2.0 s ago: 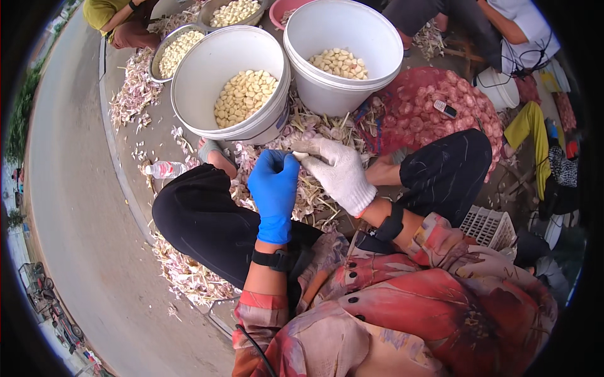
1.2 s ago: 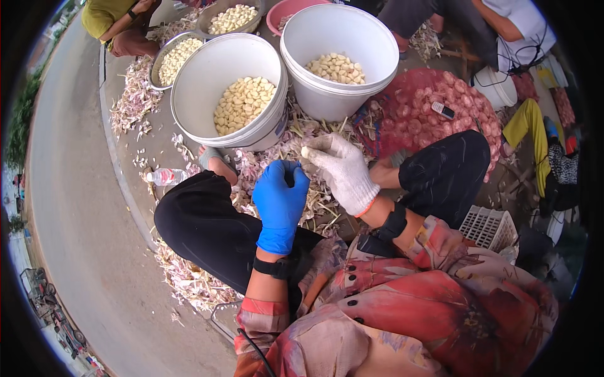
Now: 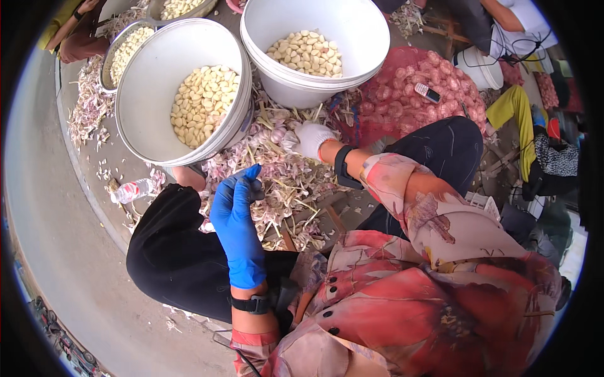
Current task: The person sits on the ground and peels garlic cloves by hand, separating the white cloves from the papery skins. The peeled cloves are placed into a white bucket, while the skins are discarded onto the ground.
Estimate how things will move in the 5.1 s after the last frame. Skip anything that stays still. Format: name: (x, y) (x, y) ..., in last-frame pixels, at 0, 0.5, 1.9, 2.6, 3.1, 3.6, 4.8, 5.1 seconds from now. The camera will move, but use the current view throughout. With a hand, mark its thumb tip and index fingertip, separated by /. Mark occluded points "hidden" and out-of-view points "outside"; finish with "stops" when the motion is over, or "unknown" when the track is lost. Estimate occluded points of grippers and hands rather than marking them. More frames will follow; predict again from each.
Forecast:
bunch of garlic bulbs with stalks: (290, 141) (292, 146) (291, 187) (271, 162) (292, 179) (303, 178) (304, 195) (298, 196)
left hand: (242, 179)/(251, 171) (262, 168)/(267, 168) (219, 192)/(229, 177) (283, 180)/(245, 151) (300, 185)/(285, 167) (302, 184)/(289, 167) (282, 167)/(287, 172) (263, 176)/(269, 165)
right hand: (300, 144)/(304, 138) (300, 157)/(299, 150) (301, 145)/(295, 167) (285, 163)/(261, 155) (306, 146)/(283, 167) (311, 141)/(290, 166) (301, 170)/(299, 174) (300, 165)/(289, 165)

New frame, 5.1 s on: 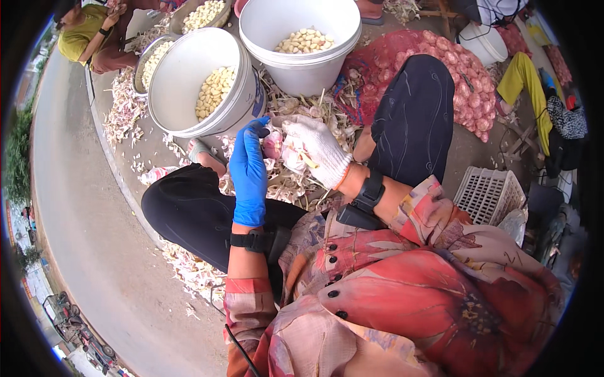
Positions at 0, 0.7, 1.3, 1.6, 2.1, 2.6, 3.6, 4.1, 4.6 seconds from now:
bunch of garlic bulbs with stalks: (291, 153) (304, 164) (296, 155) (298, 163) (295, 158) (300, 161) (288, 156) (294, 154) hidden
garlic clove: (272, 144) (275, 147) (272, 135) (276, 141) (278, 128) (258, 136) hidden hidden hidden
left hand: (257, 133)/(266, 128) (267, 149)/(263, 136) (269, 144)/(264, 136) (270, 144)/(276, 140) (263, 141)/(264, 136) (241, 144)/(249, 145) (252, 130)/(261, 116) (264, 137)/(265, 133) (263, 141)/(265, 142)
right hand: (290, 125)/(281, 126) (279, 139)/(274, 140) (281, 130)/(271, 122) (279, 146)/(263, 132) (284, 123)/(281, 123) (284, 147)/(270, 137) (264, 138)/(265, 128) (278, 134)/(271, 125) (278, 145)/(266, 131)

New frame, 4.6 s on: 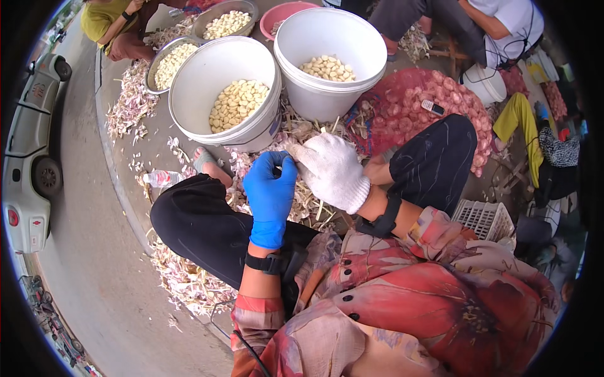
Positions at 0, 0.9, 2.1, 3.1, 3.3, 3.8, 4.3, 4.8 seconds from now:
bunch of garlic bulbs with stalks: hidden hidden (293, 147) (335, 141) (333, 141) (327, 141) (323, 142) (341, 194)
garlic clove: (292, 160) (290, 156) (267, 109) hidden hidden hidden hidden hidden
left hand: (288, 158)/(289, 160) (287, 156)/(290, 160) (225, 157)/(249, 146) (256, 151)/(265, 149) (258, 148)/(271, 147) (270, 161)/(283, 165) (240, 165)/(253, 162) (237, 207)/(248, 201)
right hand: (304, 164)/(296, 149) (310, 161)/(300, 150) (281, 122)/(269, 105) (334, 134)/(330, 127) (331, 138)/(329, 136) (299, 156)/(304, 157) (311, 122)/(315, 126) (322, 164)/(313, 161)

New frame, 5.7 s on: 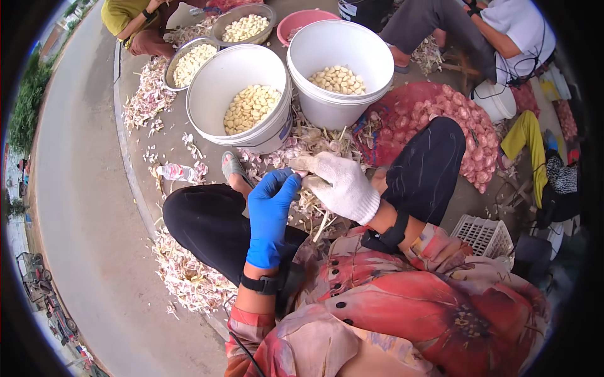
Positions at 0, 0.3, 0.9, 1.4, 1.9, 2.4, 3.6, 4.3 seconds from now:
bunch of garlic bulbs with stalks: (324, 198) (326, 193) (329, 206) (339, 203) (318, 174) (279, 155) (331, 182) (316, 190)
garlic clove: (300, 173) (312, 173) (311, 179) (310, 170) (300, 133) hidden hidden hidden
left hand: (297, 180)/(298, 173) (306, 175)/(308, 177) (310, 187)/(304, 180) (296, 172)/(305, 175) (287, 175)/(293, 180) (285, 172)/(265, 152) (318, 160)/(319, 167) (287, 169)/(291, 158)
right hand: (307, 177)/(298, 162) (319, 181)/(308, 161) (323, 185)/(313, 165) (325, 180)/(322, 167) (309, 136)/(300, 138) (292, 129)/(274, 139) (328, 165)/(325, 158) (317, 171)/(304, 159)

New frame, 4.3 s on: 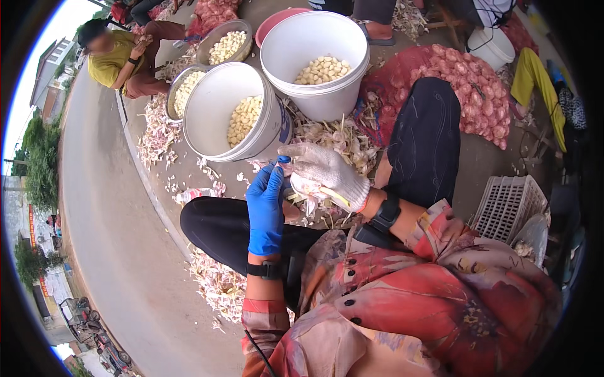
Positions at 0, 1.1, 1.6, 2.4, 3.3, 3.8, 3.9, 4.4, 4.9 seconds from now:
bunch of garlic bulbs with stalks: (308, 184) (317, 188) (315, 193) hidden (309, 182) (262, 137) (271, 157) (309, 184) (308, 184)
garlic clove: (285, 168) (281, 169) (293, 167) (292, 171) (282, 166) (231, 99) (223, 88) hidden hidden
left hand: (276, 170)/(280, 158) (285, 169)/(281, 163) (284, 167)/(285, 162) (290, 177)/(288, 169) (271, 169)/(279, 171) (253, 172)/(230, 154) (267, 169)/(247, 146) (294, 163)/(296, 168) (278, 167)/(284, 158)
right hand: (303, 165)/(289, 156) (300, 163)/(290, 148) (296, 171)/(279, 146) (305, 168)/(273, 150) (288, 171)/(281, 164) (251, 100)/(242, 113) (259, 119)/(250, 135) (303, 165)/(295, 151) (296, 167)/(293, 154)

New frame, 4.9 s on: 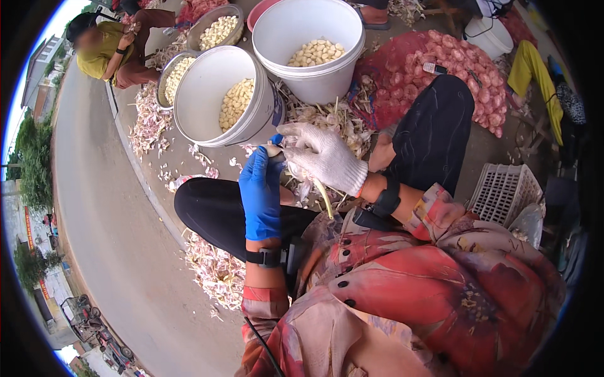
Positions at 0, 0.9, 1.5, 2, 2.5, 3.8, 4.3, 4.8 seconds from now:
bunch of garlic bulbs with stalks: (302, 170) (309, 171) (310, 135) (299, 157) (302, 159) (296, 175) (298, 179) (292, 170)
garlic clove: (272, 150) (292, 150) hidden hidden hidden hidden hidden hidden
left hand: (271, 153)/(277, 144) (280, 156)/(282, 151) (312, 156)/(297, 122) (304, 154)/(294, 137) (278, 148)/(283, 147) (271, 161)/(275, 159) (270, 162)/(272, 163) (246, 169)/(259, 161)
right hand: (289, 152)/(286, 140) (301, 152)/(285, 148) (297, 95)/(287, 96) (300, 129)/(293, 138) (300, 134)/(291, 134) (284, 163)/(275, 150) (287, 152)/(273, 147) (272, 151)/(266, 149)

